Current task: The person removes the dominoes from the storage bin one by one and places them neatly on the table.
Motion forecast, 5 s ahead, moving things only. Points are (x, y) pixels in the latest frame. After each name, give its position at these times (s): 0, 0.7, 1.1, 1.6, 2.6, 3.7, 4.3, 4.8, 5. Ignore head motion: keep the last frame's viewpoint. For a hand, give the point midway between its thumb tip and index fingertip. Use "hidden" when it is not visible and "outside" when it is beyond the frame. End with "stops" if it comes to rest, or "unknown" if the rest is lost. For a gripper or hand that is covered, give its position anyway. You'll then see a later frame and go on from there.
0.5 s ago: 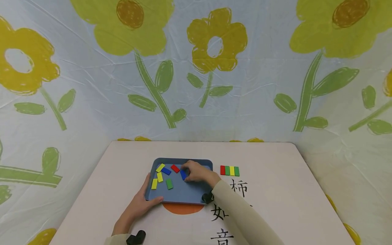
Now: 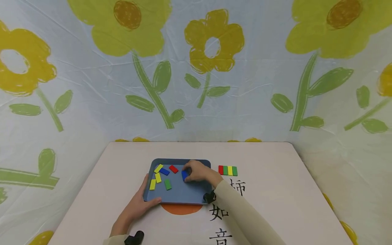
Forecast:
blue domino: (184, 175) (198, 164) (220, 161) (239, 167) (239, 171) hidden (239, 171) stops
right hand: (183, 177) (197, 166) (220, 163) (238, 168) (240, 173) (230, 161) (190, 164) (175, 172) (173, 175)

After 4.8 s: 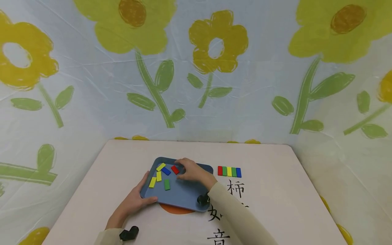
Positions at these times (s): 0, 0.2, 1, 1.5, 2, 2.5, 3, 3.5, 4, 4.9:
red domino: (175, 169) (175, 170) (174, 177) (174, 177) (183, 172) (206, 165) (229, 169) (244, 170) (251, 170) (244, 172)
right hand: (175, 171) (173, 174) (174, 177) (172, 177) (182, 173) (205, 167) (227, 170) (243, 171) (252, 172) (244, 173)

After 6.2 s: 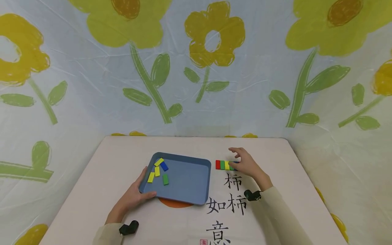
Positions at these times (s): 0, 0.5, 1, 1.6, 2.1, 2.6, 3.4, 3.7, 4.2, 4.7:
green domino: (166, 179) (166, 179) (166, 179) (166, 179) (165, 179) (174, 174) (214, 159) (230, 161) (246, 165) (246, 167)
right hand: (230, 157) (196, 159) (172, 169) (163, 178) (163, 181) (173, 174) (213, 160) (230, 162) (245, 168) (246, 169)

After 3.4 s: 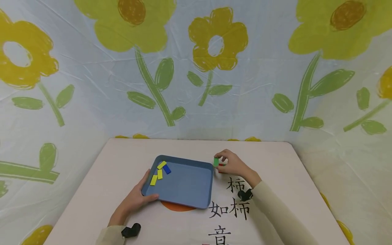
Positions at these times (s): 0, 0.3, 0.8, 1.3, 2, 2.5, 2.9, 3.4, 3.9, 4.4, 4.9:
green domino: (216, 162) (233, 164) (249, 169) stops
right hand: (216, 163) (233, 165) (248, 171) (249, 172) (249, 172) (243, 163) (221, 158) (192, 159) (174, 169) (163, 175) (160, 175)

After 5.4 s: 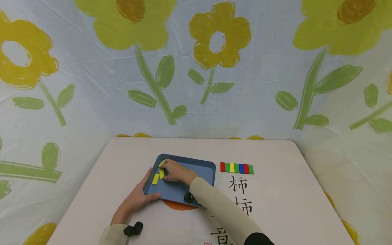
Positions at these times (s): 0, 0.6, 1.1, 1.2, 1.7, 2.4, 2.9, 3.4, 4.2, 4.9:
yellow domino: (162, 174) (168, 172) (180, 166) (183, 165) (203, 163) (236, 165) (253, 167) (256, 169) stops
right hand: (161, 175) (167, 172) (180, 166) (183, 166) (203, 164) (237, 166) (255, 168) (258, 171) stops

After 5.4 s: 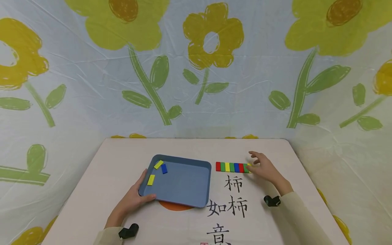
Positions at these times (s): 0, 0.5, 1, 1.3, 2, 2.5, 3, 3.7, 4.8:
blue domino: (164, 168) (164, 168) (164, 168) (164, 168) (164, 168) (163, 168) (164, 170) (164, 172) (195, 161)
right hand: (248, 160) (216, 152) (189, 155) (174, 164) (156, 181) (160, 172) (161, 171) (163, 171) (195, 161)

